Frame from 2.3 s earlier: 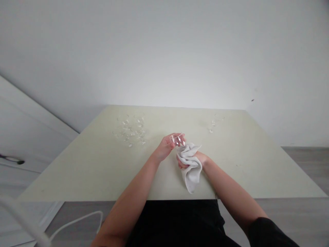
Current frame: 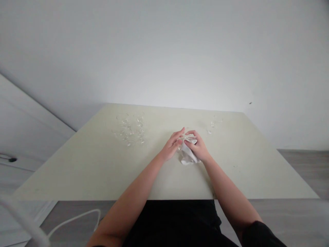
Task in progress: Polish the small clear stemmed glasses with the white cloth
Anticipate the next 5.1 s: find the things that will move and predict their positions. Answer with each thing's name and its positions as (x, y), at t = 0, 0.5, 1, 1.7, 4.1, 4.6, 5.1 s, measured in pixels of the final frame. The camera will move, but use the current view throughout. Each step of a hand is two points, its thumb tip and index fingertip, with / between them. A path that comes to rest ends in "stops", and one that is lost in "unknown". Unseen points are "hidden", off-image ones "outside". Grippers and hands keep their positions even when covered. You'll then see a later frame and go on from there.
white cloth: (189, 152) (225, 147) (221, 145) (225, 147) hidden (187, 144) (187, 142)
small clear stemmed glass: (186, 139) (231, 138) (224, 137) (220, 131) stops
small clear stemmed glass: (140, 135) (140, 135) (140, 135) (140, 135) (156, 129) (170, 137) (173, 137)
left hand: (183, 141)/(185, 129) (191, 162)/(192, 151) (190, 164)/(192, 155) (188, 165)/(191, 154) (163, 132)/(153, 125) (179, 142)/(174, 136) (182, 142)/(175, 136)
right hand: (183, 143)/(185, 136) (224, 133)/(226, 133) (215, 132)/(220, 130) (215, 137)/(223, 131) unknown

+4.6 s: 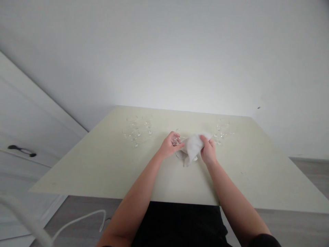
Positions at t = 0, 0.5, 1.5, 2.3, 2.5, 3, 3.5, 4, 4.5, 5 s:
white cloth: (192, 148) (193, 145) (194, 151) (194, 151) (190, 153) (190, 154) (189, 153) (191, 151) (191, 150) (192, 147)
small clear stemmed glass: (176, 139) (179, 140) (188, 145) (190, 144) (187, 146) (185, 146) (183, 146) (186, 148) stops
left hand: (185, 145)/(180, 138) (188, 145)/(181, 139) (188, 146)/(186, 147) (186, 149)/(186, 146) (180, 142)/(180, 148) (175, 139)/(175, 144) (175, 138)/(175, 145) (181, 145)/(179, 148) (183, 142)/(181, 144) (178, 136)/(177, 143)
right hand: (200, 136)/(197, 139) (197, 139)/(190, 137) (192, 143)/(193, 138) (198, 136)/(196, 138) (192, 139)/(192, 139) (199, 135)/(193, 138) (193, 138)/(193, 138) (192, 139)/(191, 140) (193, 138)/(192, 139) (187, 147)/(193, 141)

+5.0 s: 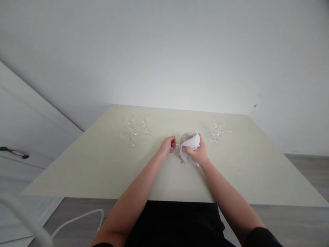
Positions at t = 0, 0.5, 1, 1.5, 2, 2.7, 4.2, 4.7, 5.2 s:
white cloth: (190, 145) (189, 152) (188, 149) (189, 149) (189, 152) (194, 163) hidden (196, 161) (189, 147)
small clear stemmed glass: (185, 145) (184, 146) (184, 148) (183, 144) (182, 144) (185, 149) (186, 150) (185, 148) (199, 133)
left hand: (175, 135)/(175, 142) (177, 144)/(175, 149) (177, 141)/(175, 146) (171, 135)/(172, 144) (168, 132)/(171, 142) (171, 137)/(173, 146) (171, 137)/(173, 146) (170, 137)/(172, 146) (188, 147)/(187, 150)
right hand: (184, 146)/(191, 139) (188, 139)/(187, 141) (183, 155)/(187, 142) (185, 144)/(188, 140) (194, 138)/(190, 142) (185, 151)/(189, 152) unknown

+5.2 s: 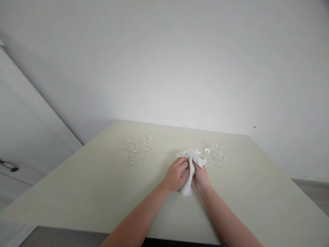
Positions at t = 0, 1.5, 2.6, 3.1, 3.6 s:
white cloth: (190, 168) (193, 204) (182, 183) hidden hidden
small clear stemmed glass: (201, 154) (182, 171) (183, 158) (221, 162) (230, 179)
left hand: (190, 169)/(189, 172) (175, 173)/(189, 166) (192, 166)/(186, 148) (232, 168)/(223, 153) (246, 190)/(227, 170)
right hand: (192, 159)/(191, 157) (188, 189)/(182, 192) (181, 164)/(180, 162) unknown

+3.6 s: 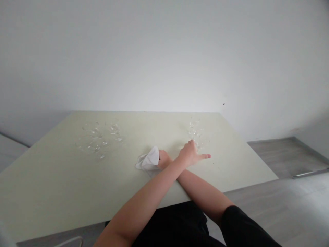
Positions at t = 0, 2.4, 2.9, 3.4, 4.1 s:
small clear stemmed glass: (199, 152) (195, 142) stops
small clear stemmed glass: (116, 132) (121, 132) (137, 136) (142, 134) (143, 134)
left hand: (211, 158)/(198, 145) (128, 134)/(130, 133) (142, 139)/(133, 125) (144, 140)/(140, 135) (148, 138)/(143, 135)

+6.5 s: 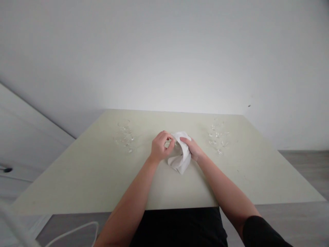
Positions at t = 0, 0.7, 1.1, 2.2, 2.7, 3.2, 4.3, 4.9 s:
white cloth: (180, 153) (183, 158) (183, 152) (181, 153) (182, 154) (182, 160) (185, 163) (188, 160)
left hand: (173, 139)/(171, 143) (176, 145)/(172, 148) (167, 133)/(165, 143) (170, 140)/(168, 144) (166, 135)/(164, 142) (167, 134)/(166, 144) (167, 135)/(165, 144) (166, 134)/(164, 142)
right hand: (179, 140)/(179, 139) (179, 140)/(177, 141) (177, 147)/(182, 137) (174, 151)/(178, 138) (186, 134)/(180, 137) (178, 146)/(183, 148) (178, 148)/(183, 151) (179, 147)/(178, 145)

